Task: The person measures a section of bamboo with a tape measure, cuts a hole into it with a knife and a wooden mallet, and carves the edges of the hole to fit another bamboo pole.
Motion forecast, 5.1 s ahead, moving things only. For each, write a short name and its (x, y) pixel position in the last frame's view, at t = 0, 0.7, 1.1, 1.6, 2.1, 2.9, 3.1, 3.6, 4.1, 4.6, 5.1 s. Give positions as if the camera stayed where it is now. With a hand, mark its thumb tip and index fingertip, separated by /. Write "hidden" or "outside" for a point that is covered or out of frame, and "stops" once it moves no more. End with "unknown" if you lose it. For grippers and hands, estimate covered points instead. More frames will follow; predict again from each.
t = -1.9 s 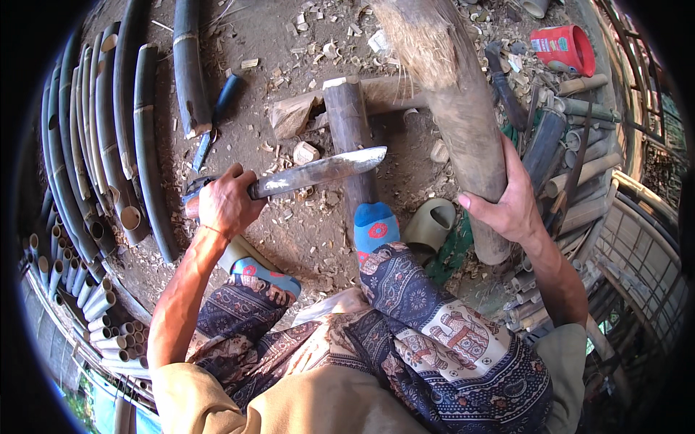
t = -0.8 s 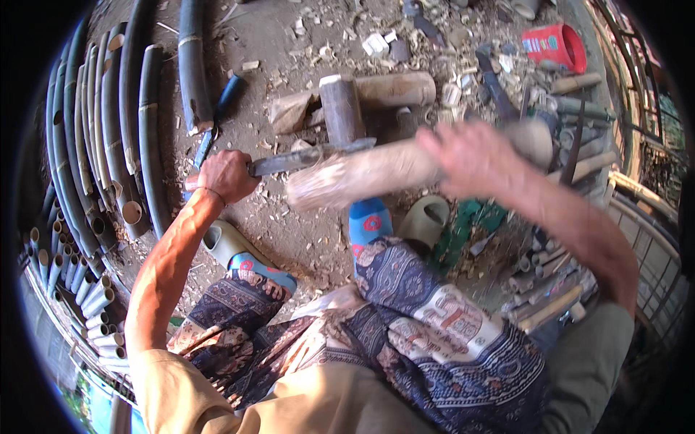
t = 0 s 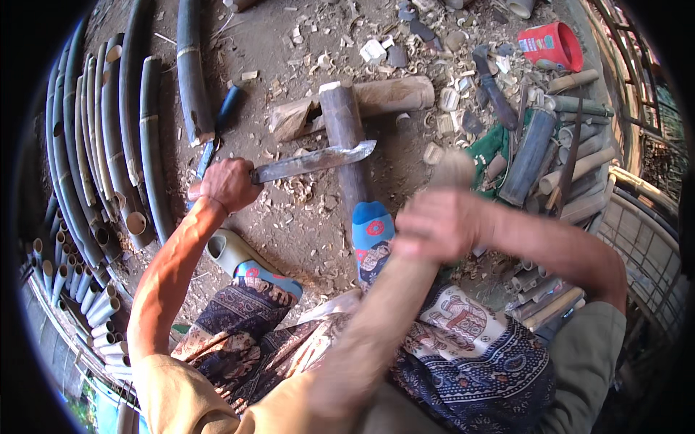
long machete with wooden handle: (283, 168) (283, 163) (280, 161) (261, 127) (261, 129) (263, 130) (263, 131) (270, 137) (280, 196) (278, 163) (166, 131)
wooden log mallet: (400, 288) (409, 237) (405, 252) (506, 126) (491, 122) (459, 85) (387, 116) (436, 91) (475, 94) (396, 177) (446, 173)
left hand: (254, 182)/(247, 176) (255, 178)/(247, 172) (270, 171)/(246, 165) (252, 137)/(217, 144) (252, 138)/(219, 142) (249, 142)/(221, 148) (256, 142)/(221, 150) (258, 149)/(215, 161) (257, 198)/(245, 183) (250, 173)/(241, 166) (173, 117)/(155, 133)
right hand: (424, 227)/(407, 206) (435, 196)/(423, 176) (449, 255)/(436, 215) (489, 198)/(496, 150) (478, 182)/(482, 127) (423, 114)/(461, 44) (416, 148)/(420, 90) (410, 121)/(438, 48) (454, 118)/(478, 56) (430, 162)/(407, 135) (443, 223)/(461, 196)

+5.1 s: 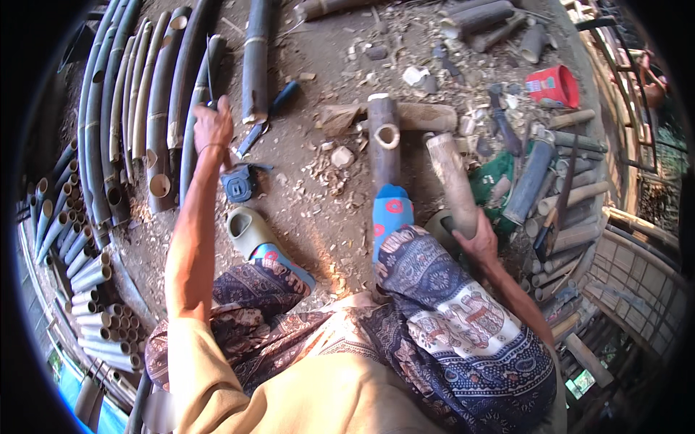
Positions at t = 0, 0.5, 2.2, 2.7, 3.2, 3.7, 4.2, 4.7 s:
short carving knife with dark handle: (502, 122) (500, 100) (403, 136) (394, 93) (388, 93) (409, 99) (348, 127) (353, 118)
left hand: (223, 98)/(200, 109) (212, 128)/(197, 119) (404, 178)/(408, 189) (396, 150)/(411, 155) (397, 150)/(407, 158) (422, 202)/(408, 181) (315, 177)/(315, 166) (325, 172)/(319, 167)
right hand: (453, 233)/(470, 209) (492, 123)/(498, 109) (411, 194)/(404, 180) (421, 165)/(412, 156) (416, 167)/(408, 156) (403, 159)/(410, 165) (354, 145)/(341, 156) (357, 140)/(344, 152)

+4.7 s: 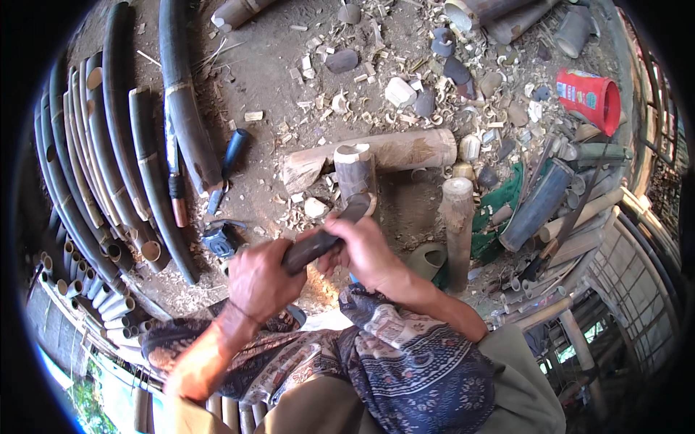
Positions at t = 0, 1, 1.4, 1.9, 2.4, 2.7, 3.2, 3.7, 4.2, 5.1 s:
short carving knife with dark handle: (318, 243) (341, 256) (373, 257) (347, 262) (323, 240) (323, 190) (331, 255) (338, 243) (323, 179) (395, 211)
left hand: (301, 267)/(295, 254) (313, 279)/(316, 264) (359, 289)/(356, 267) (324, 284)/(324, 267) (314, 258)/(306, 249) (331, 204)/(329, 201) (312, 268)/(312, 258) (341, 269)/(333, 254) (339, 198)/(329, 200) (386, 202)/(404, 207)
right hand: (333, 218)/(318, 237) (354, 238)/(340, 246) (367, 232)/(360, 241) (355, 237)/(346, 246) (327, 225)/(323, 235) (374, 198)/(360, 196) (345, 241)/(334, 241) (332, 240)/(332, 242) (367, 195)/(351, 196) (409, 223)/(403, 209)

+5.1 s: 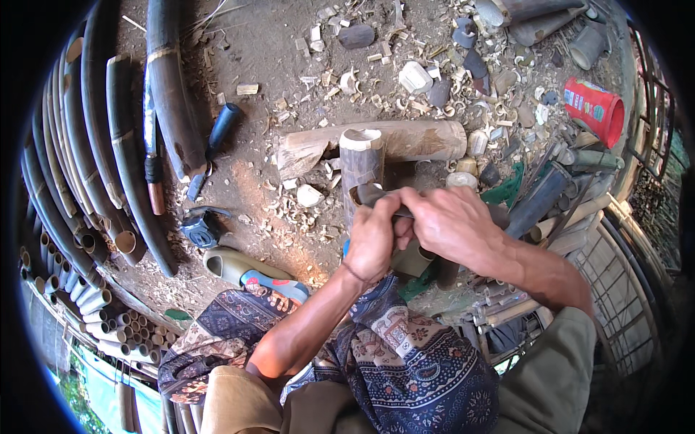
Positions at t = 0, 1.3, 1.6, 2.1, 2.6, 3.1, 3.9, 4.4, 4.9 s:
short carving knife with dark handle: (402, 206) (416, 238) (368, 244) (393, 242) (401, 231) (414, 172) (320, 226) (316, 231) (369, 252)
left hand: (393, 196)/(412, 201) (394, 214)/(416, 208) (364, 222)/(364, 247) (383, 219)/(401, 223) (396, 215)/(400, 223) (346, 200)/(382, 204) (284, 245)/(281, 225) (285, 231)/(290, 221) (369, 282)/(355, 251)
right hand: (416, 220)/(411, 204) (419, 248)/(421, 218) (374, 267)/(375, 235) (406, 259)/(403, 231) (400, 249)/(400, 218) (387, 208)/(389, 199) (347, 200)/(318, 213) (357, 216)/(332, 216) (364, 223)/(360, 229)

